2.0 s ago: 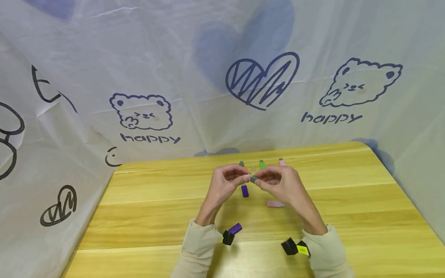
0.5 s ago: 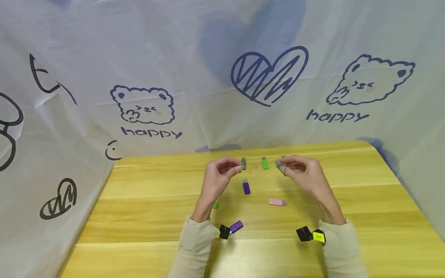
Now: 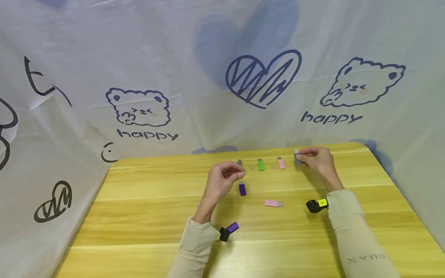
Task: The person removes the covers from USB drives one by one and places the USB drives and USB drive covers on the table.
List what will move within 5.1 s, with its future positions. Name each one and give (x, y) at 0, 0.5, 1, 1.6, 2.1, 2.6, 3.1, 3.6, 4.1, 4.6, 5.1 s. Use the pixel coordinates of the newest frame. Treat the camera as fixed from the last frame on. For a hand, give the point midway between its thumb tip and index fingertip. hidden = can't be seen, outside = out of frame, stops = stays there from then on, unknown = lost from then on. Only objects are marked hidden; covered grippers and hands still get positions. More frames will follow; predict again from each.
clear USB cover: (244, 174) (261, 170) (285, 162) hidden hidden (291, 168) stops
pink USB drive: (273, 203) (273, 203) (273, 203) (273, 203) (273, 203) (273, 203) (273, 203) (273, 203) (268, 204) (262, 186) (258, 175)
clear USB cover: (280, 204) (280, 204) (280, 204) (280, 204) (280, 204) (280, 204) (280, 204) hidden hidden hidden (251, 180)
left hand: (242, 171) (258, 168) (280, 161) (289, 164) (289, 165) (271, 151) (232, 158) (220, 161) (224, 164) (231, 168) (247, 178)
right hand: (293, 154) (295, 159) (304, 156) (329, 161) (330, 163) (317, 158) (294, 163) (269, 186) (263, 201) (257, 183) (254, 171)

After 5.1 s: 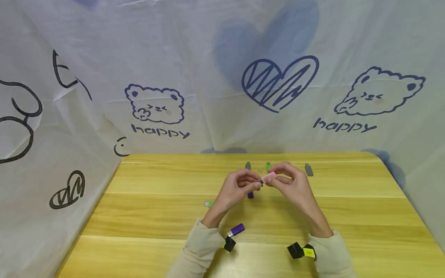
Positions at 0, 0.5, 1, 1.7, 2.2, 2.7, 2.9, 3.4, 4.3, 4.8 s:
pink USB drive: (268, 178) (263, 182) (264, 183) (263, 184) (273, 180) (315, 178) (314, 184) (316, 188) stops
clear USB cover: (261, 182) (257, 179) (256, 182) (254, 182) (246, 176) (257, 184) (269, 189) (296, 186) (308, 190) (307, 191)
left hand: (257, 180) (254, 176) (254, 179) (252, 178) (243, 173) (255, 182) (265, 186) (290, 183) (303, 184) (301, 181)
right hand: (264, 173) (258, 179) (257, 181) (258, 181) (269, 178) (310, 173) (310, 178) (310, 183) (333, 179) (341, 179)

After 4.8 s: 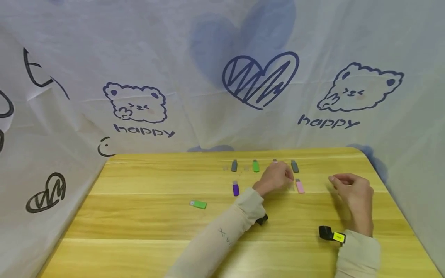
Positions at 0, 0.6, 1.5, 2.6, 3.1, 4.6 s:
purple USB drive: (236, 189) (236, 189) (235, 190) (248, 181) (246, 175) (241, 178)
left hand: (287, 178) (233, 162) (216, 161) (219, 163) (230, 168) (233, 174)
right hand: (325, 175) (301, 163) (235, 176) (243, 178) (242, 172) (237, 175)

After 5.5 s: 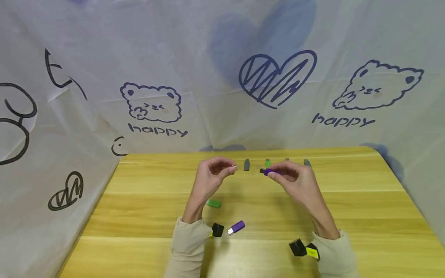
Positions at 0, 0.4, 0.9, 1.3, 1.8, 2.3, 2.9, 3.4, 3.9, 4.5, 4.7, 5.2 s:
purple USB drive: (268, 172) (295, 169) (294, 183) (294, 186) stops
clear USB cover: (235, 167) (238, 169) (251, 177) (260, 184) (281, 182) (287, 185) stops
left hand: (233, 166) (236, 168) (249, 176) (259, 181) (276, 178) (284, 182) (272, 170) (239, 166) (222, 162) (214, 160) stops
right hand: (266, 170) (288, 164) (290, 176) (289, 180) (303, 168) (340, 166) (330, 163) (304, 163) (272, 171) (234, 212) (230, 220) (233, 224)

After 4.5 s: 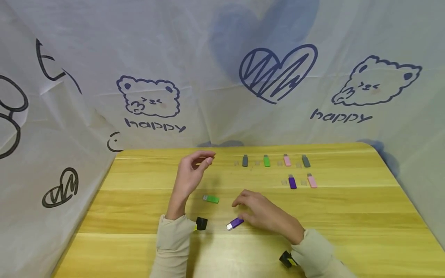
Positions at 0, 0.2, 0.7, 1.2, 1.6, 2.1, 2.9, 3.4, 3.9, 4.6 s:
purple USB drive: (236, 223) (235, 223) (236, 223) (254, 189) (262, 175) (258, 175) (259, 177) (277, 172) (281, 169) (270, 182)
clear USB cover: (229, 227) (229, 226) (230, 228) (245, 190) (254, 175) (250, 173) (251, 175) (228, 166) (236, 169) (241, 176)
left hand: (213, 156) (212, 156) (214, 157) (225, 161) (238, 167) (249, 173) (250, 174) (230, 166) (234, 168) (239, 174)
right hand: (233, 207) (229, 215) (232, 219) (246, 188) (256, 173) (255, 173) (255, 176) (273, 171) (278, 167) (266, 178)

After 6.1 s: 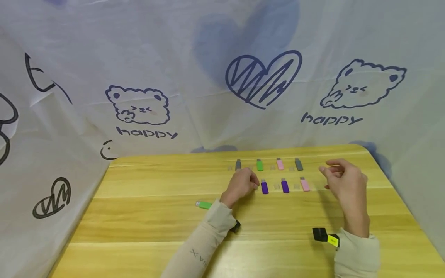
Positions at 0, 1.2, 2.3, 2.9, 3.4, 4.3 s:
green USB drive: (204, 205) (204, 205) (200, 204) (203, 204) (221, 182) (225, 182)
left hand: (255, 182) (204, 163) (191, 160) (193, 160) (210, 173) (223, 179)
right hand: (317, 164) (267, 161) (201, 198) (206, 199) (220, 180) (226, 180)

